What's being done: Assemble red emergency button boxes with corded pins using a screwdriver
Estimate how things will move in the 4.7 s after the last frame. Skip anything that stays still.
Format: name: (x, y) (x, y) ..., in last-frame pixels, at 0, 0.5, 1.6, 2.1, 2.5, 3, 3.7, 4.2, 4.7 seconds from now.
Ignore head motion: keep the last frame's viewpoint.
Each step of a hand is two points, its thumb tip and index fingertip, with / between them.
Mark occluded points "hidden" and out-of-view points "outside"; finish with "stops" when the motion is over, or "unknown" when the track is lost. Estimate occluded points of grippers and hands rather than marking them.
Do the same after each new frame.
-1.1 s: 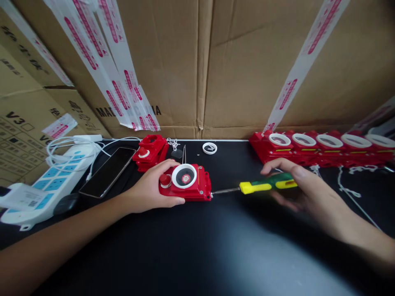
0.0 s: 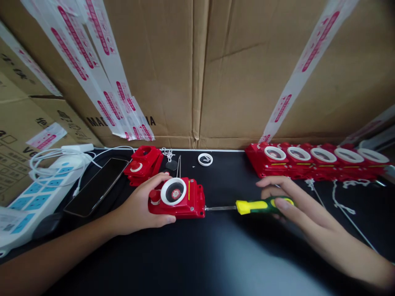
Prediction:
red emergency button box with white ring: (177, 198) (176, 194) (175, 201) (176, 200) (175, 200) (176, 200) (176, 203) (177, 206) (176, 199)
green and yellow screwdriver: (257, 206) (255, 201) (255, 204) (250, 203) (249, 206) (249, 210) (249, 217) (251, 222) (253, 221)
left hand: (170, 215)/(170, 177) (172, 212)/(170, 176) (172, 218)/(172, 183) (174, 218)/(173, 183) (173, 215)/(173, 184) (173, 216)/(174, 185) (175, 219)/(175, 187) (174, 222)/(177, 189) (172, 210)/(176, 179)
right hand: (272, 198)/(259, 187) (269, 199)/(260, 185) (274, 197)/(258, 186) (263, 188)/(249, 185) (257, 205)/(247, 187) (245, 202)/(240, 201) (242, 217)/(235, 213) (242, 223)/(235, 217) (243, 224)/(237, 217)

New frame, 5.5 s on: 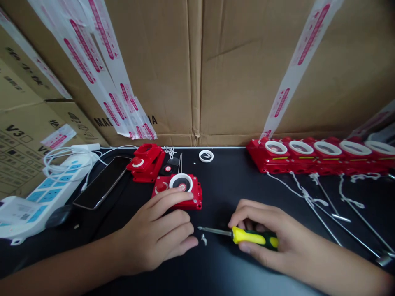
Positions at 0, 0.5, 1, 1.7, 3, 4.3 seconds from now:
green and yellow screwdriver: (249, 237) (245, 223) (248, 224) (248, 224) hidden (244, 221)
small silver screw with clip: (204, 239) (198, 245) (197, 246) (198, 255) hidden hidden
left hand: (189, 232)/(191, 231) (193, 249)/(199, 236) (196, 242)/(194, 245) (188, 243)/(187, 254) (182, 244)/(184, 249) (159, 203)/(170, 179)
right hand: (238, 242)/(232, 235) (240, 227)/(231, 220) (207, 259)/(204, 247) (205, 256)/(200, 262) (211, 245)/(202, 253) (239, 218)/(243, 216)

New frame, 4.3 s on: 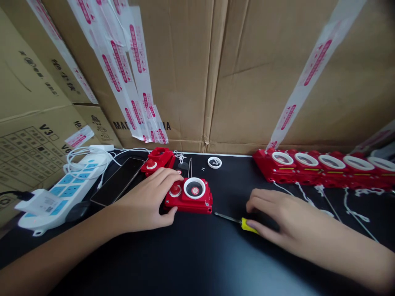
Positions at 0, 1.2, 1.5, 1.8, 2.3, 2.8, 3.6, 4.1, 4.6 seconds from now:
red emergency button box with white ring: (189, 195) (195, 215) stops
green and yellow screwdriver: (255, 226) (266, 193) (262, 196) (263, 195) (261, 197) (262, 201) (257, 197) (238, 188) (237, 198)
left hand: (173, 204)/(184, 182) (171, 206)/(193, 195) (171, 207)/(193, 196) (172, 207)/(193, 196) (172, 208)/(193, 197) (172, 207)/(193, 196) (173, 208)/(194, 197) (172, 209)/(193, 194) (175, 224)/(196, 191)
right hand: (250, 223)/(253, 222) (272, 185)/(275, 172) (269, 189)/(274, 177) (270, 189)/(274, 176) (269, 191)/(274, 180) (270, 200)/(280, 161) (267, 193)/(260, 162) (231, 189)/(217, 173) (225, 198)/(222, 188)

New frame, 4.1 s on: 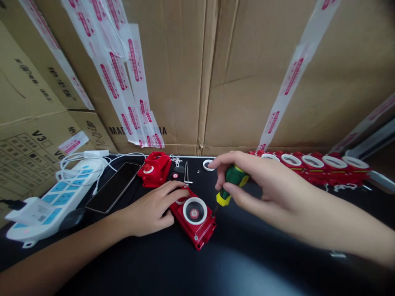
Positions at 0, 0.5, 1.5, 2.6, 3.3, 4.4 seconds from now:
green and yellow screwdriver: (230, 186) (228, 194) (222, 193) (225, 190) (229, 198) (236, 207)
left hand: (169, 211)/(190, 196) (173, 226)/(193, 193) (183, 233)/(195, 185) stops
right hand: (224, 188)/(211, 173) (218, 194)/(216, 187) (210, 207)/(217, 198) (217, 212)/(207, 187) (219, 220)/(210, 197) (221, 229)/(218, 205)

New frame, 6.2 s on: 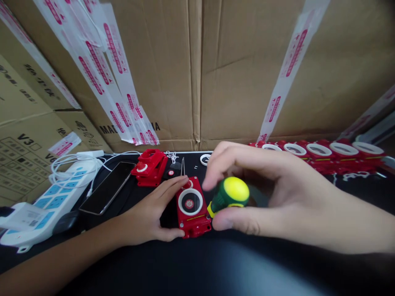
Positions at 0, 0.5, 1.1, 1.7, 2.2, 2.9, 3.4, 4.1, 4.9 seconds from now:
green and yellow screwdriver: (227, 197) (220, 196) (220, 189) (217, 185) (224, 184) (223, 181) (238, 165) (226, 221) (248, 132)
left hand: (184, 232)/(189, 181) (183, 234)/(189, 183) (183, 234)/(189, 182) (183, 233)/(189, 182) (183, 233)/(189, 182) (181, 233)/(186, 182) (180, 231)/(187, 180) (185, 238)/(190, 183) (184, 241)/(189, 182)
right hand: (218, 230)/(211, 195) (210, 228)/(204, 197) (209, 220)/(202, 186) (208, 217)/(204, 190) (207, 217)/(205, 194) (223, 198)/(192, 174) (219, 167)/(214, 160) (218, 222)/(213, 220) (225, 118)/(228, 133)

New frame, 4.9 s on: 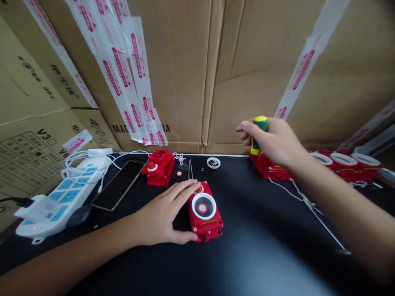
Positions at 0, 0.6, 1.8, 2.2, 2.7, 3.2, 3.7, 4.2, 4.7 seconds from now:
red emergency button box with white ring: (204, 213) (198, 222) (197, 199) stops
green and yellow screwdriver: (257, 138) (259, 187) (238, 177) (240, 182) (243, 188) (239, 184) (238, 178) (236, 178) (235, 176)
left hand: (194, 239)/(201, 183) (187, 234)/(200, 189) (190, 214)/(192, 187) (190, 216)/(193, 188) stops
right hand: (236, 124)/(238, 138) (226, 170)/(240, 182) (223, 189)/(228, 175) (221, 187)/(247, 184) (233, 190)/(250, 191) (226, 202)/(233, 184) (238, 192)/(225, 174) (222, 194)/(224, 164) (233, 189)/(221, 168)

